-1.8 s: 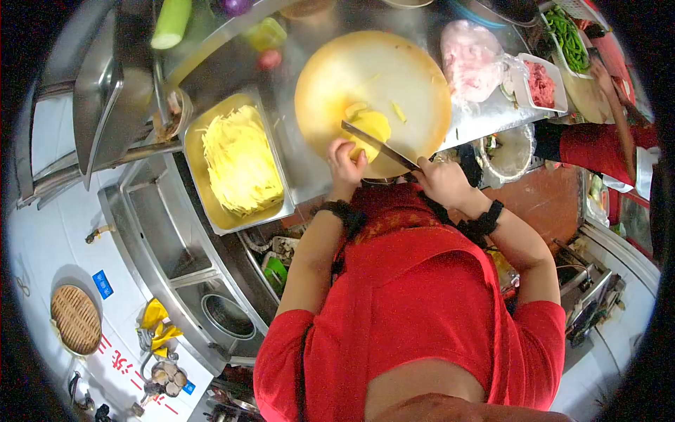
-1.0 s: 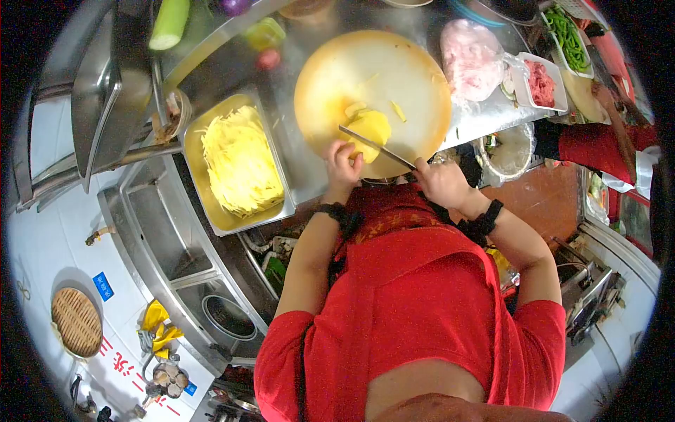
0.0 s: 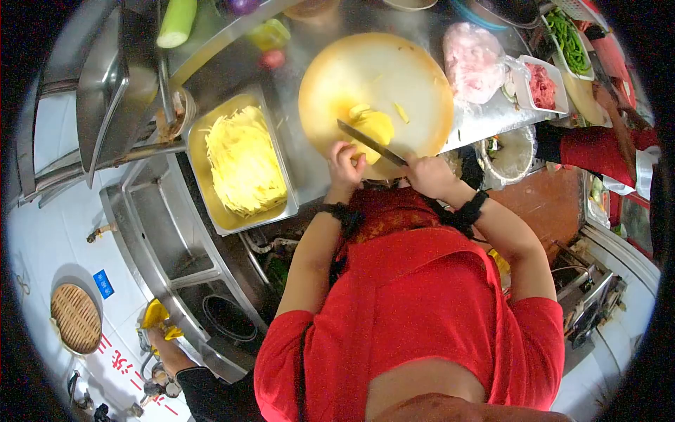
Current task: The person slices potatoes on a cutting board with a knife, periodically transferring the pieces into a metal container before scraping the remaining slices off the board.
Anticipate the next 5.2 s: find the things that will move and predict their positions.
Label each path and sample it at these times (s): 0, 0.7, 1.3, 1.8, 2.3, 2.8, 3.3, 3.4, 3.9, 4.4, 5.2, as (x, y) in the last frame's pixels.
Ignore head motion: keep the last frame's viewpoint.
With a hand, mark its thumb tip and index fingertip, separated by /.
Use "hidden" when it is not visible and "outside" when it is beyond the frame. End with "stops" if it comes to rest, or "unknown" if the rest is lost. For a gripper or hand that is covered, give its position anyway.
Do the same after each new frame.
steel cleaver: (373, 143) (377, 155) (375, 141) (388, 139) (389, 139) (381, 138) stops
left hand: (363, 154)/(353, 147) (360, 155)/(355, 145) (361, 160)/(355, 143) (365, 152)/(352, 128) (363, 149)/(362, 140) stops
right hand: (407, 170)/(412, 163) (406, 170)/(402, 161) (404, 164)/(402, 154) (413, 170)/(413, 159) (423, 169)/(423, 161) (415, 167)/(420, 162) (415, 170)/(417, 162) (414, 166)/(417, 159) (421, 170)/(423, 162) stops

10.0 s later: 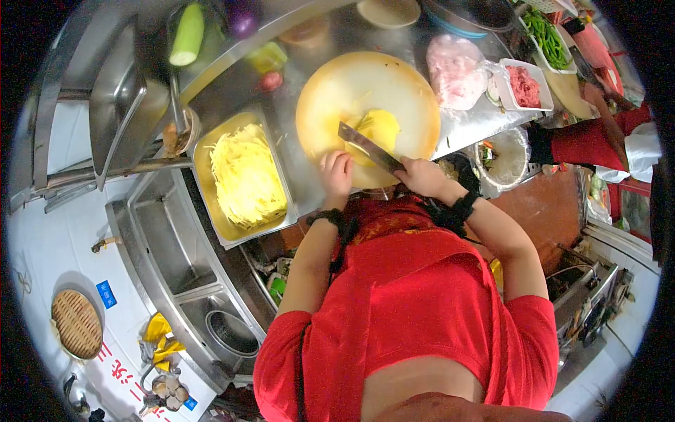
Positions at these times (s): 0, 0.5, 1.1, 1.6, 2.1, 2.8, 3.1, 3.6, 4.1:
steel cleaver: (371, 148) (366, 151) (411, 114) (410, 118) (410, 116) (399, 125) (401, 123) (422, 124) (407, 120)
left hand: (351, 158)/(348, 156) (351, 159)/(350, 157) (395, 155)/(386, 127) (350, 129)/(337, 117) (360, 109)/(362, 107) (392, 143)/(388, 127) (385, 143)/(380, 127) (384, 130)/(383, 125) (383, 139)/(383, 130)
right hand: (398, 174)/(404, 167) (391, 176)/(397, 170) (434, 143)/(440, 139) (434, 149)/(438, 145) (436, 151)/(438, 146) (430, 157)/(431, 149) (432, 159)/(433, 149) (456, 150)/(454, 135) (437, 156)/(437, 147)

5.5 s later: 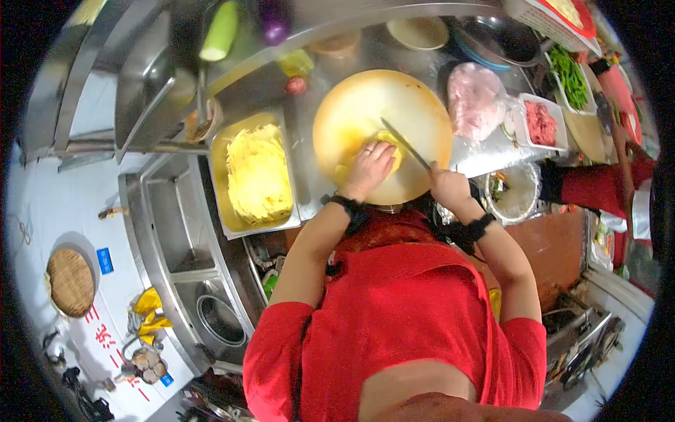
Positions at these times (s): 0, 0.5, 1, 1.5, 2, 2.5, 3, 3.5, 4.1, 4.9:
left hand: (390, 157)/(391, 147) (391, 162)/(391, 151) (390, 160)/(392, 150) (390, 161)/(390, 148) (390, 159)/(390, 147) (389, 161)/(387, 149) (387, 163)/(386, 152) (383, 171)/(384, 158) stops

